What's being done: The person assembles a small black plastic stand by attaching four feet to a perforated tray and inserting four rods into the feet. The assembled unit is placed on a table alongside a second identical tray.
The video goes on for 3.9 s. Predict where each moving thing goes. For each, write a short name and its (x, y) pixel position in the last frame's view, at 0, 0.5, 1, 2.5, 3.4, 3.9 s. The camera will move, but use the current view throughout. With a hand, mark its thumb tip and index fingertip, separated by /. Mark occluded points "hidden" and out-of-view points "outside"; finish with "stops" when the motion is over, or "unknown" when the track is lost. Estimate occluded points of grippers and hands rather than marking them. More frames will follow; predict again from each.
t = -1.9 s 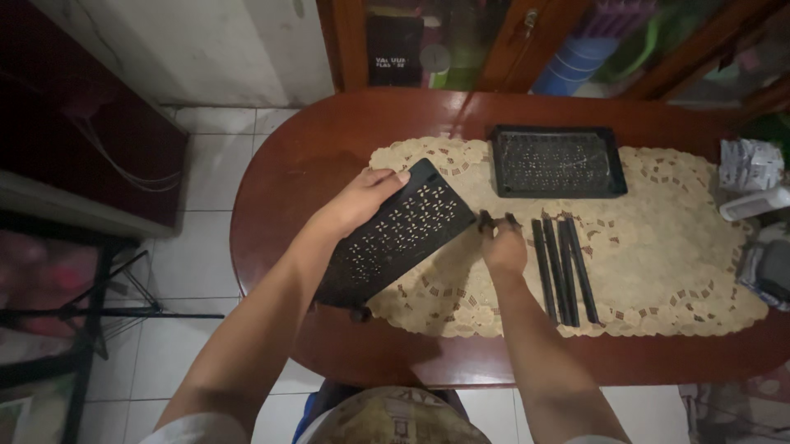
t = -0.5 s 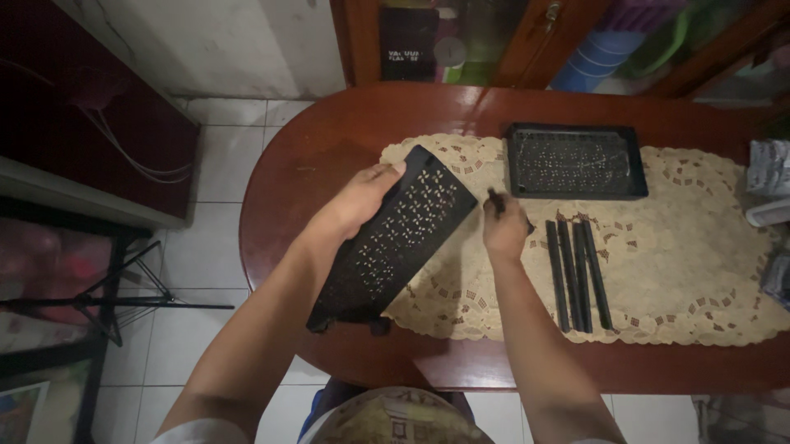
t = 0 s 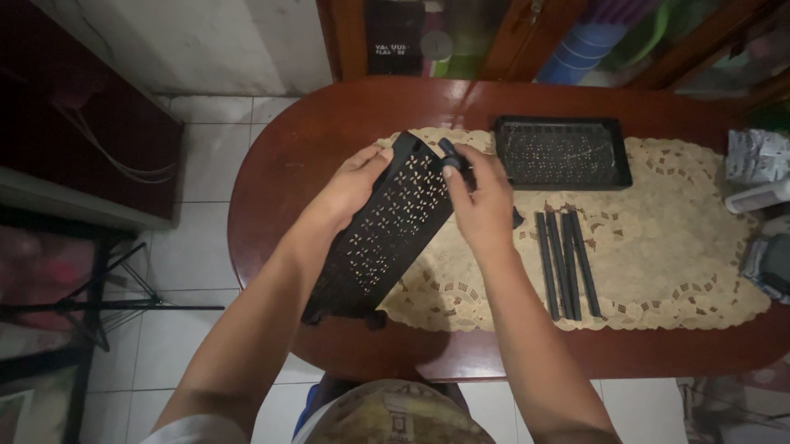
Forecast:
black perforated tray: (385, 231) (383, 225) (383, 217) (377, 216) (381, 198) (397, 192)
black caster wheel foot: (454, 160) (442, 171) (440, 170) (435, 168) (406, 128) (401, 127)
left hand: (388, 151)/(399, 155) (392, 151)/(403, 153) (398, 152)/(408, 150) (402, 151)/(407, 142) (359, 120)/(375, 132) (355, 120)/(380, 127)
right hand: (450, 170)/(459, 147) (435, 176)/(440, 151) (432, 174)/(441, 149) (429, 173)/(437, 149) (449, 190)/(463, 178) (465, 169)/(448, 163)

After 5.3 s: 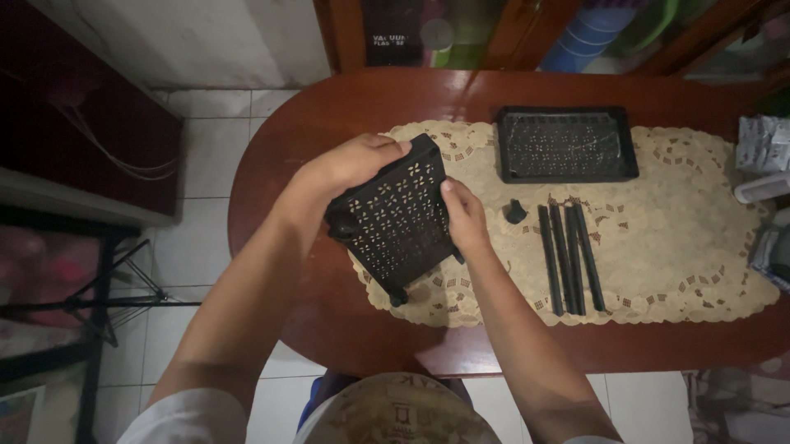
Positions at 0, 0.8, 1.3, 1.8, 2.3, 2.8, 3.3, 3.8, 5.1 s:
black caster wheel foot: (342, 224) (338, 227) (337, 227) (336, 224) (340, 228) (347, 232) (353, 235) (357, 237) (337, 237)
black caster wheel foot: (515, 212) (513, 214) (509, 209) (480, 189) (447, 169) (443, 172) (445, 173) (441, 172) (446, 177)
left hand: (405, 147)/(410, 162) (400, 147)/(406, 164) (398, 144)/(406, 161) (396, 143)/(404, 153) (397, 147)/(406, 153) (405, 147)/(414, 145) (410, 151)/(422, 144) (413, 151)/(426, 142) (411, 149)/(418, 159)
right hand: (447, 185)/(440, 180) (514, 214)/(524, 221) (511, 216)/(515, 212) (474, 191)/(484, 177) (441, 177)/(451, 154) (439, 180)/(448, 155) (439, 179)/(448, 153) (439, 177)/(447, 152) (484, 181)/(479, 178)

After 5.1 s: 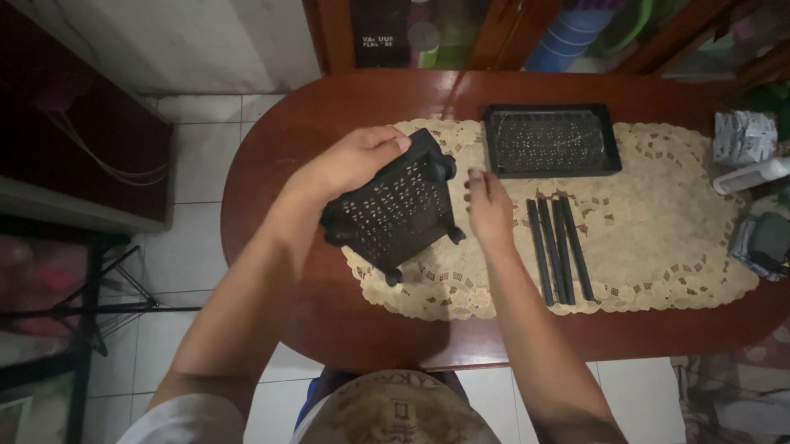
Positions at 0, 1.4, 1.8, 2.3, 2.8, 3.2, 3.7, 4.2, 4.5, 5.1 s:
black perforated tray: (394, 207) (405, 166) (392, 178) (395, 186) (394, 189) (394, 191) (396, 190) (396, 190) (396, 190) (390, 182)
black plastic rod: (539, 252) (539, 252) (539, 252) (539, 252) (539, 252) (539, 252) (539, 252) (535, 251) (535, 233) (528, 183)
left hand: (407, 143)/(413, 154) (328, 144)/(314, 135) (316, 173)/(310, 158) (324, 183)/(317, 171) (325, 186)/(318, 175) (325, 188)/(317, 177) (329, 190)/(327, 180) (423, 241)/(418, 250) (426, 226)/(433, 243) (427, 217)/(431, 221)
right hand: (477, 175)/(472, 174) (486, 203)/(489, 186) (468, 200)/(475, 191) (466, 212)/(470, 201) (466, 211)/(468, 201) (472, 208)/(475, 202) (537, 256)/(550, 259) (537, 261)/(550, 263) (528, 248)/(538, 247) (506, 200)/(517, 198)

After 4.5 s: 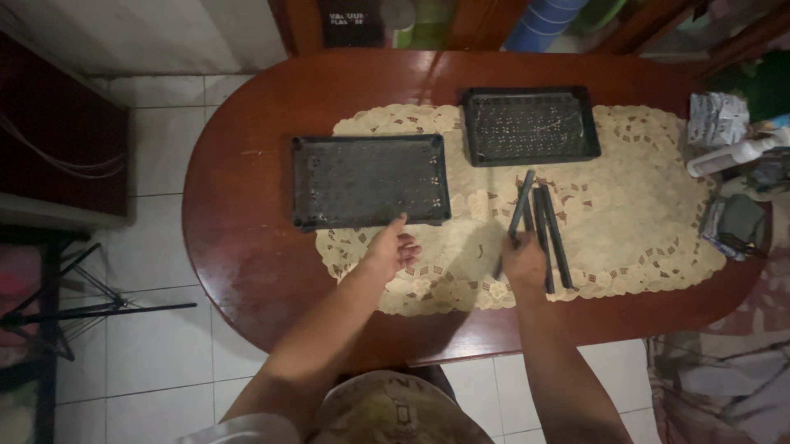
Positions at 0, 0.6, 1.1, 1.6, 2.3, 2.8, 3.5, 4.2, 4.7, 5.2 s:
black perforated tray: (370, 181) (363, 173) (347, 153) (342, 149) (336, 147) (338, 146) (335, 145) (337, 137) (354, 129) (374, 136)
black caster wheel foot: hidden hidden (272, 186) (266, 176) (255, 163) (255, 157) (254, 153) (252, 143) (268, 127) hidden
black plastic rod: (515, 224) (509, 177) (496, 148) (476, 137) (453, 123) (441, 124) (437, 130) (424, 105) (371, 66) (328, 61)
left hand: (403, 217)/(410, 235) (404, 209)/(408, 213) (396, 190)/(379, 195) (393, 185)/(374, 188) (384, 183)/(365, 185) (383, 182)/(364, 185) (381, 180)/(364, 182) (371, 164)/(358, 168) (340, 141)/(342, 150) (311, 126)/(336, 140)
right hand: (507, 238)/(516, 236) (485, 192)/(496, 189) (472, 164)/(481, 163) (456, 156)/(465, 148) (434, 150)/(441, 139) (427, 152)/(434, 141) (421, 165)/(430, 153) (440, 157)/(442, 153) (458, 154)/(458, 152) (430, 170)/(452, 135)

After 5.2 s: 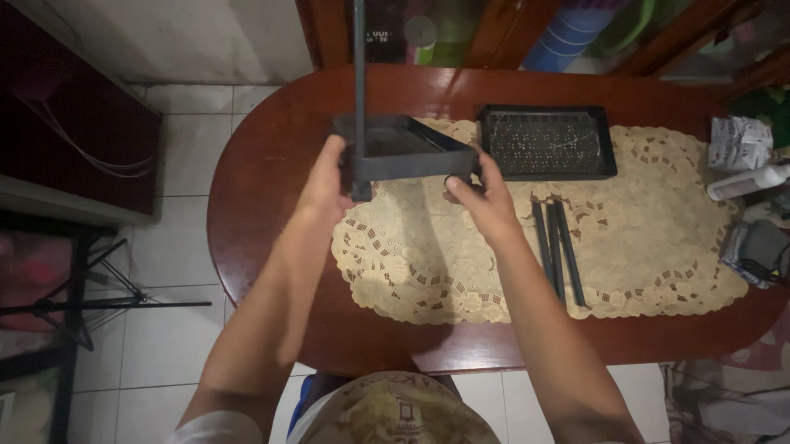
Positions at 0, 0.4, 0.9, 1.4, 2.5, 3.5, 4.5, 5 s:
black perforated tray: (397, 147) (392, 147) (384, 156) (381, 153) (379, 155) (376, 152) stops
black plastic rod: (359, 76) (350, 74) (317, 87) stops
black plastic rod: (544, 250) (544, 250) (544, 250) (544, 250) (544, 246) (523, 141) (469, 89) (461, 89)
left hand: (339, 136)/(361, 150) (318, 138)/(341, 153) (331, 208)/(356, 200) (378, 165)/(396, 174) (376, 166)/(388, 169) (378, 164)/(389, 171) (380, 167)/(394, 176) (382, 167)/(394, 177)
right hand: (450, 180)/(472, 148) (435, 187)/(452, 149) (427, 192)/(445, 151) (419, 192)/(437, 150) (540, 243)/(550, 249) (514, 152)/(520, 149) (469, 94)/(471, 89) (460, 98)/(468, 92)

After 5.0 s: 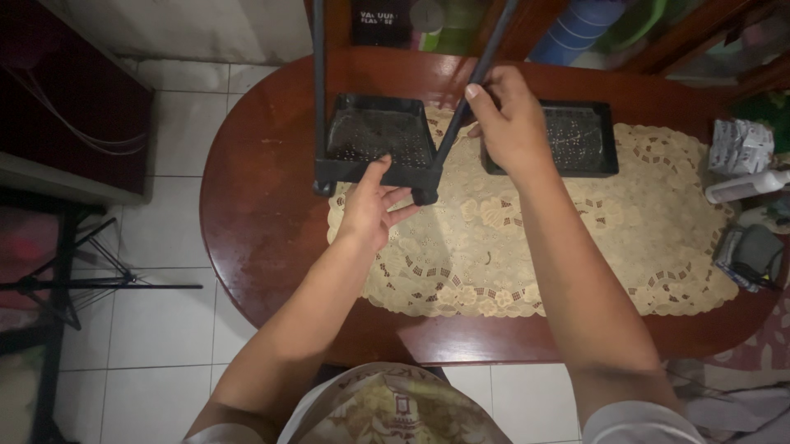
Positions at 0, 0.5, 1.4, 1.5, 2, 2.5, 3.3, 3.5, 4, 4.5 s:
black perforated tray: (377, 141) (379, 141) (382, 140) (382, 139) (375, 141) (397, 157) (405, 165) (402, 166) (395, 150) (378, 156)
black caster wheel foot: hidden hidden hidden hidden hidden (477, 173) (485, 209) (483, 210) (467, 199) (444, 205)
black plastic rod: (320, 72) (328, 70) (325, 70) (328, 69) (297, 60) (305, 49) (318, 53) (319, 57) (330, 39) (324, 47)
black plastic rod: (476, 78) (466, 79) (466, 79) (470, 79) (428, 71) (391, 70) (332, 73) (321, 75) (297, 54) (282, 58)
left hand: (387, 157)/(397, 169) (386, 160)/(395, 167) (384, 162)/(395, 169) (384, 162)/(393, 170) (360, 154)/(368, 163) (337, 146)/(357, 163) (299, 135)/(326, 145) (296, 136)/(327, 144) (300, 175)/(326, 168) (409, 169)/(419, 193)
right hand: (472, 89)/(479, 82) (456, 97)/(462, 89) (452, 116)/(461, 114) (454, 116)/(461, 112) (464, 157)/(464, 154) (516, 159)/(499, 171) (497, 161)/(481, 171) (494, 161)/(479, 172) (490, 153)/(476, 156) (469, 159)/(454, 162)

